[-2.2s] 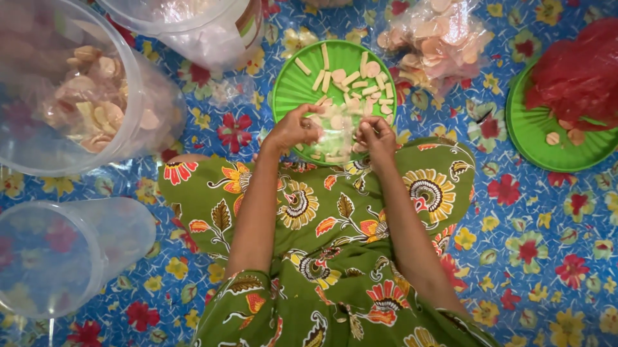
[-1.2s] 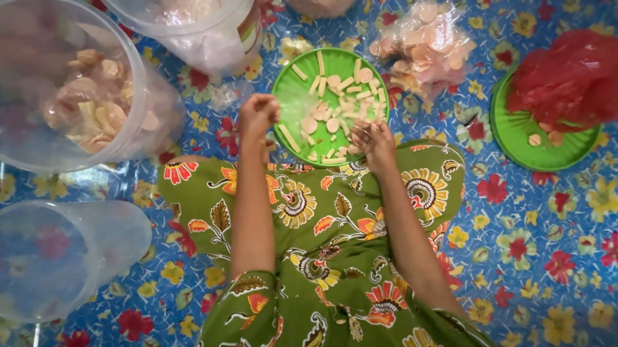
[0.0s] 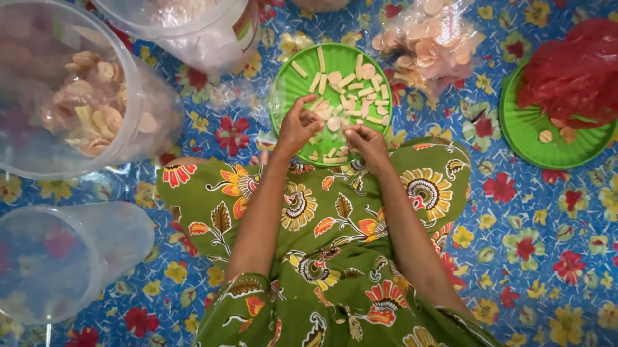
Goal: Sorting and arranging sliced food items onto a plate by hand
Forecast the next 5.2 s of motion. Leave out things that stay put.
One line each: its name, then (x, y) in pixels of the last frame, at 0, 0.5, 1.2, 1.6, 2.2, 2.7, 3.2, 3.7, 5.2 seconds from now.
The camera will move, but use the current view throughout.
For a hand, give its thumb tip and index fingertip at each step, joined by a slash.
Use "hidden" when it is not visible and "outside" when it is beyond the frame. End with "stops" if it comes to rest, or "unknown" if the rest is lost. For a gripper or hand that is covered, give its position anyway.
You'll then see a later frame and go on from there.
small clear plastic bag: (337, 125) (340, 129) (342, 132) (339, 139) (337, 136) (342, 126) (327, 110) (324, 107) (339, 121)
left hand: (322, 124)/(314, 95) (342, 129)/(337, 124) (336, 132)/(331, 129) (337, 144)/(331, 143) (327, 140)/(334, 118) (340, 137)/(338, 119) (327, 112)/(322, 100) (325, 110)/(321, 98) (339, 136)/(340, 120)
right hand: (347, 132)/(347, 128) (340, 133)/(344, 132) (348, 134)/(354, 130) (343, 143)/(339, 138) (344, 145)/(341, 144) (349, 138)/(344, 130) (352, 97)/(346, 88) (347, 96)/(346, 87) (344, 133)/(348, 126)

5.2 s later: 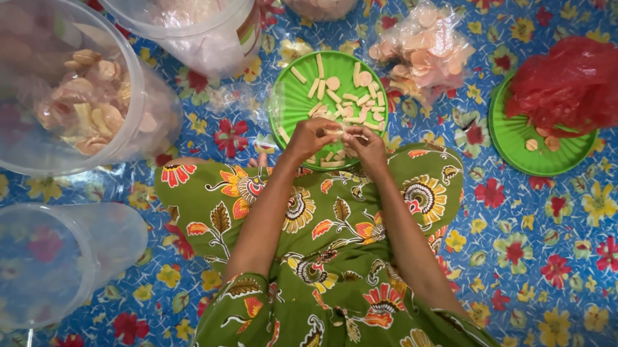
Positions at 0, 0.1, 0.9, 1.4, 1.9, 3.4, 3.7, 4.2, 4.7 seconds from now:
small clear plastic bag: (338, 127) (338, 127) (295, 89) (295, 89) (294, 85) (330, 113) (334, 116) stops
bunch of pale snack sticks: (317, 89) (317, 89) (317, 89) (317, 89) (339, 103) (344, 121) (341, 120) (336, 120) hidden
left hand: (337, 142)/(339, 126) (338, 143)/(341, 126) (297, 95)/(294, 87) (296, 96)/(294, 88) (292, 94)/(288, 86) (322, 117)/(325, 101) (329, 127)/(333, 109) (328, 126)/(332, 109) (339, 128)/(341, 107)
right hand: (343, 139)/(347, 132) (346, 136)/(349, 132) (331, 103)/(333, 94) (322, 105)/(324, 94) (340, 105)/(336, 97) (349, 125)/(349, 119) (347, 127)/(347, 121) (348, 126)/(345, 120) (347, 120)/(350, 117)

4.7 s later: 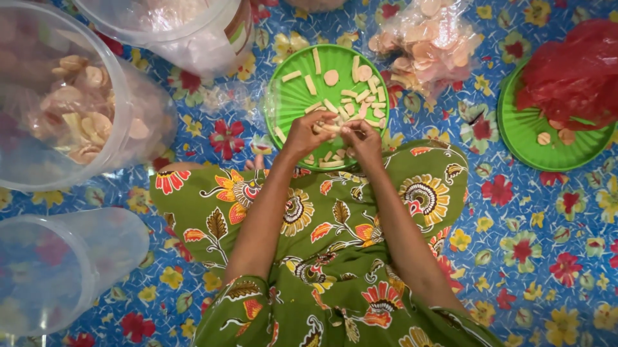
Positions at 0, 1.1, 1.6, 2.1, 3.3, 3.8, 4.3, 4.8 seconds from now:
small clear plastic bag: (330, 125) (284, 97) (286, 97) (304, 103) (326, 127) (322, 131) stops
left hand: (335, 137)/(337, 116) (278, 100)/(271, 88) (282, 100)/(277, 88) (299, 105)/(294, 89) (322, 129)/(323, 103) (328, 131)/(326, 122) (330, 126)/(330, 119) (333, 125)/(331, 121)
right hand: (345, 128)/(347, 124) (291, 154)/(295, 147) (312, 146)/(315, 142) (332, 115)/(333, 107) (345, 132)/(344, 124) (344, 131)/(342, 123) (341, 132)/(339, 122) (339, 133)/(338, 123)

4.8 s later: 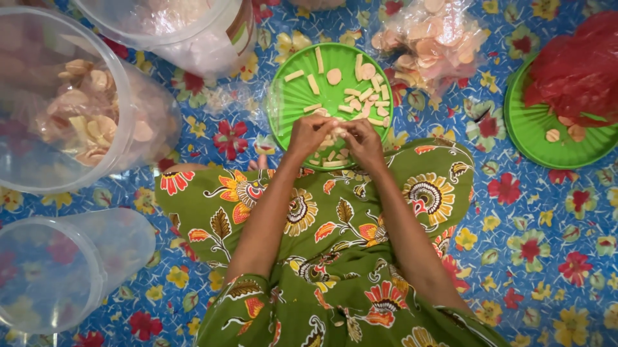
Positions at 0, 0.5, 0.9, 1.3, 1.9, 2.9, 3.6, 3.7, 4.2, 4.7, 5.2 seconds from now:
small clear plastic bag: (330, 134) (332, 135) (334, 135) (332, 133) (330, 133) (333, 132) (451, 32) stops
left hand: (336, 126)/(335, 122) (334, 123)/(335, 119) (337, 125)/(338, 119) (344, 137)/(342, 124) (336, 125)/(335, 119) (332, 126)/(334, 129) (304, 104)/(305, 92) (299, 102)/(299, 91) (220, 88)/(210, 79) (272, 114)/(263, 101) (260, 87)/(259, 83)
right hand: (343, 134)/(341, 124) (339, 139)/(342, 126) (335, 141)/(340, 129) (341, 133)/(342, 128) (342, 129)/(349, 120) (335, 141)/(337, 142) (441, 65)/(445, 55) (421, 85)/(427, 74) (363, 121)/(364, 112) (358, 119)/(359, 111) (358, 124)/(358, 116)

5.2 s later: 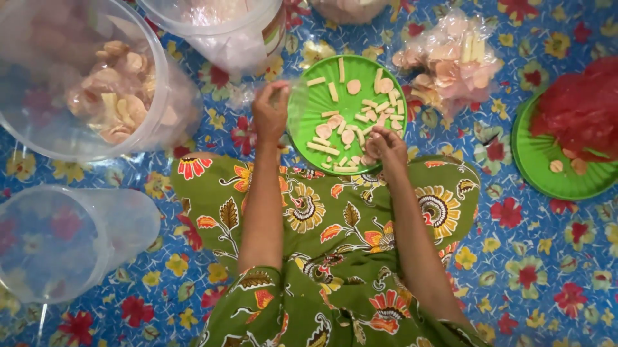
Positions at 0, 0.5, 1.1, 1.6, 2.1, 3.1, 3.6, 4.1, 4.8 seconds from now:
thin stack of clear plastic bags: (293, 99) (312, 111) (305, 101) stops
small clear plastic bag: hidden (336, 130) (350, 136) (355, 141) (347, 134) (350, 145) (352, 144) (360, 140) (333, 110)
left hand: (287, 89)/(286, 86) (347, 153)/(348, 140) (332, 125)/(333, 117) (357, 149)/(357, 142) (348, 140)/(348, 138) (350, 149)/(345, 149) (351, 147)/(346, 145) (350, 143)/(353, 133) (334, 115)/(329, 106)
right hand: (375, 135)/(375, 128) (350, 154)/(349, 151) (359, 145)/(360, 141) (350, 147)/(350, 148) (346, 146)/(351, 140) (348, 150)/(354, 149) (362, 154)/(351, 151) (372, 145)/(367, 139) (366, 141)/(363, 133)

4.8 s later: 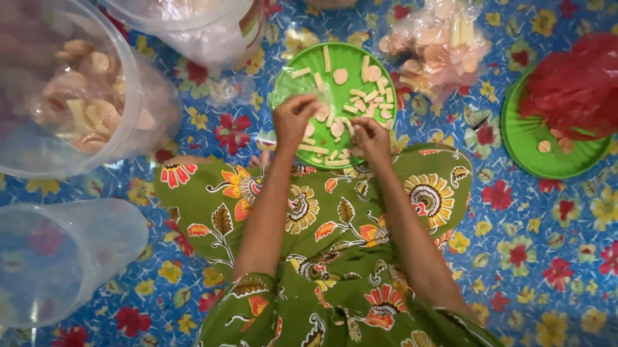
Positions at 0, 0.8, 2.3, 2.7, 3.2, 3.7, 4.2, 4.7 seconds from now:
small clear plastic bag: (320, 100) (300, 84) (343, 125) (348, 119) (322, 101) (319, 99) (334, 113) (336, 115)
pair of long pale snack sticks: (313, 147) (313, 147) (313, 147) (313, 147) (313, 147) (320, 133) (358, 117) (357, 116)
left hand: (321, 106)/(314, 96) (304, 92)/(298, 83) (345, 133)/(346, 115) (342, 122)/(344, 110) (315, 96)/(313, 86) (312, 97)/(309, 87) (325, 108)/(323, 95) (329, 113)/(327, 98)
right hand: (355, 131)/(352, 123) (321, 97)/(322, 83) (347, 135)/(361, 114) (359, 125)/(369, 109) (333, 139)/(334, 128) (330, 145)/(331, 135) (368, 127)/(372, 119) (366, 124)/(371, 117)

